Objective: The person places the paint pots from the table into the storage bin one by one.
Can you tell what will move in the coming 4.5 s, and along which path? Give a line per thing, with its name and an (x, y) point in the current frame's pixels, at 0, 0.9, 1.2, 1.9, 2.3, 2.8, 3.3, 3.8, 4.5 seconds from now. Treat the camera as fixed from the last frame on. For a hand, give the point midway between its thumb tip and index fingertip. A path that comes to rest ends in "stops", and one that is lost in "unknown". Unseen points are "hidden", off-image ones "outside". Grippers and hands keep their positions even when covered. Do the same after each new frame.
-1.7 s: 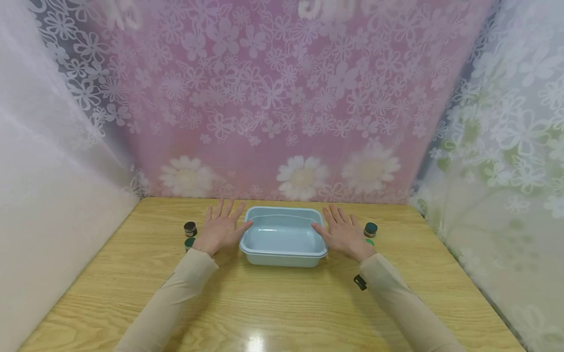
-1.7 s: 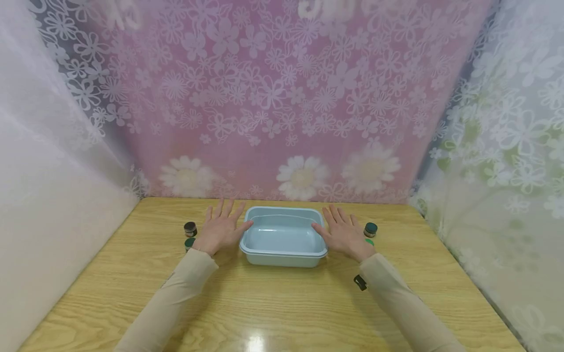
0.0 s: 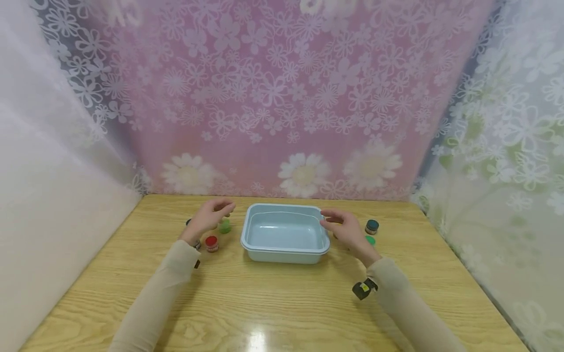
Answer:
lime green paint pot: (225, 227) (225, 227) (226, 228) (227, 228) (228, 220) (239, 210) (260, 209) (273, 212) (291, 215)
left hand: (241, 203) (233, 220) (235, 223) (237, 225) (238, 218) (249, 207) (269, 208) (283, 211) (300, 216)

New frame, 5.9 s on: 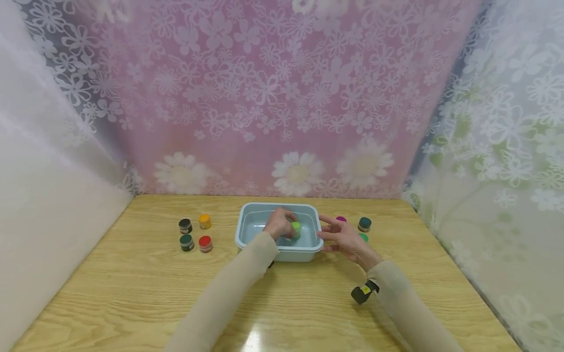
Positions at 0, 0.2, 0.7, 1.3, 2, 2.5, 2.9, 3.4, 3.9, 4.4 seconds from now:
left hand: (303, 229) (302, 230) (304, 230) (305, 224) (301, 221) (290, 216) (277, 207) (258, 208) (238, 216) (222, 228)

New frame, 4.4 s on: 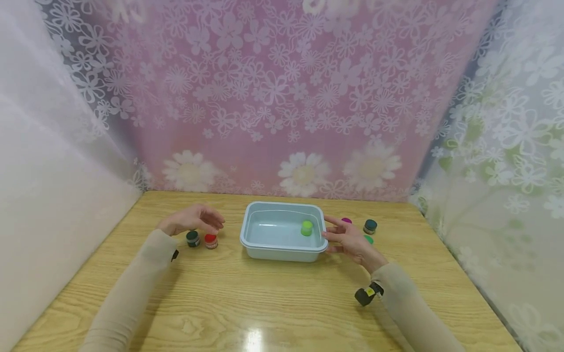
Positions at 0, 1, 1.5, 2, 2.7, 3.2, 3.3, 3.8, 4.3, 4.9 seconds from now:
red paint pot: (211, 241) (212, 240) (217, 227) (226, 214) (248, 207) (262, 210) (266, 211) (282, 219) (296, 227) (304, 236)
left hand: (227, 226) (221, 241) (226, 228) (237, 215) (259, 207) (273, 210) (275, 211) (293, 220) (306, 229) (311, 238)

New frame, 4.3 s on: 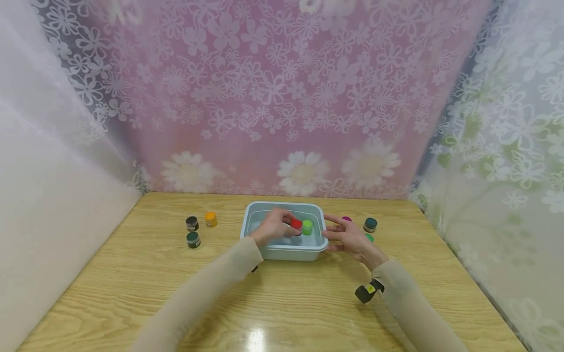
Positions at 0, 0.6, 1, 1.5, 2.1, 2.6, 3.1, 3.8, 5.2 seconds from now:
red paint pot: (296, 226) (304, 235) (303, 236) (308, 235) stops
left hand: (306, 228) (311, 237) (311, 236) (311, 233) (312, 224) (300, 216) (279, 210) (250, 215) (224, 216)

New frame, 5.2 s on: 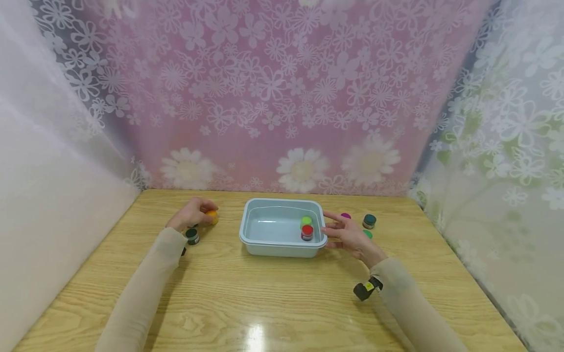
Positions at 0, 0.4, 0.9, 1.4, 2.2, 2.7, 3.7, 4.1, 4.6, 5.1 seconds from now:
orange paint pot: (212, 216) (212, 218) (215, 214) (225, 206) (249, 200) (267, 202) (289, 213) (293, 214) (294, 217) (291, 223)
left hand: (223, 213) (223, 216) (226, 212) (237, 206) (259, 200) (276, 202) (297, 213) (301, 215) (303, 217) (300, 222)

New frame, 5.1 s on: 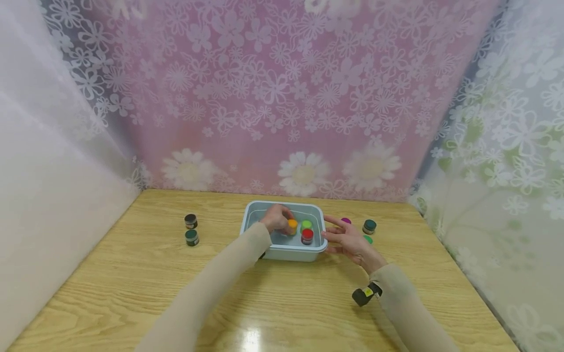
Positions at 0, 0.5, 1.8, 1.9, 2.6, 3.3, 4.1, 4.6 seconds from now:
left hand: (300, 226) (300, 226) (296, 212) (292, 210) (269, 209) (238, 207) (207, 220) (202, 230)

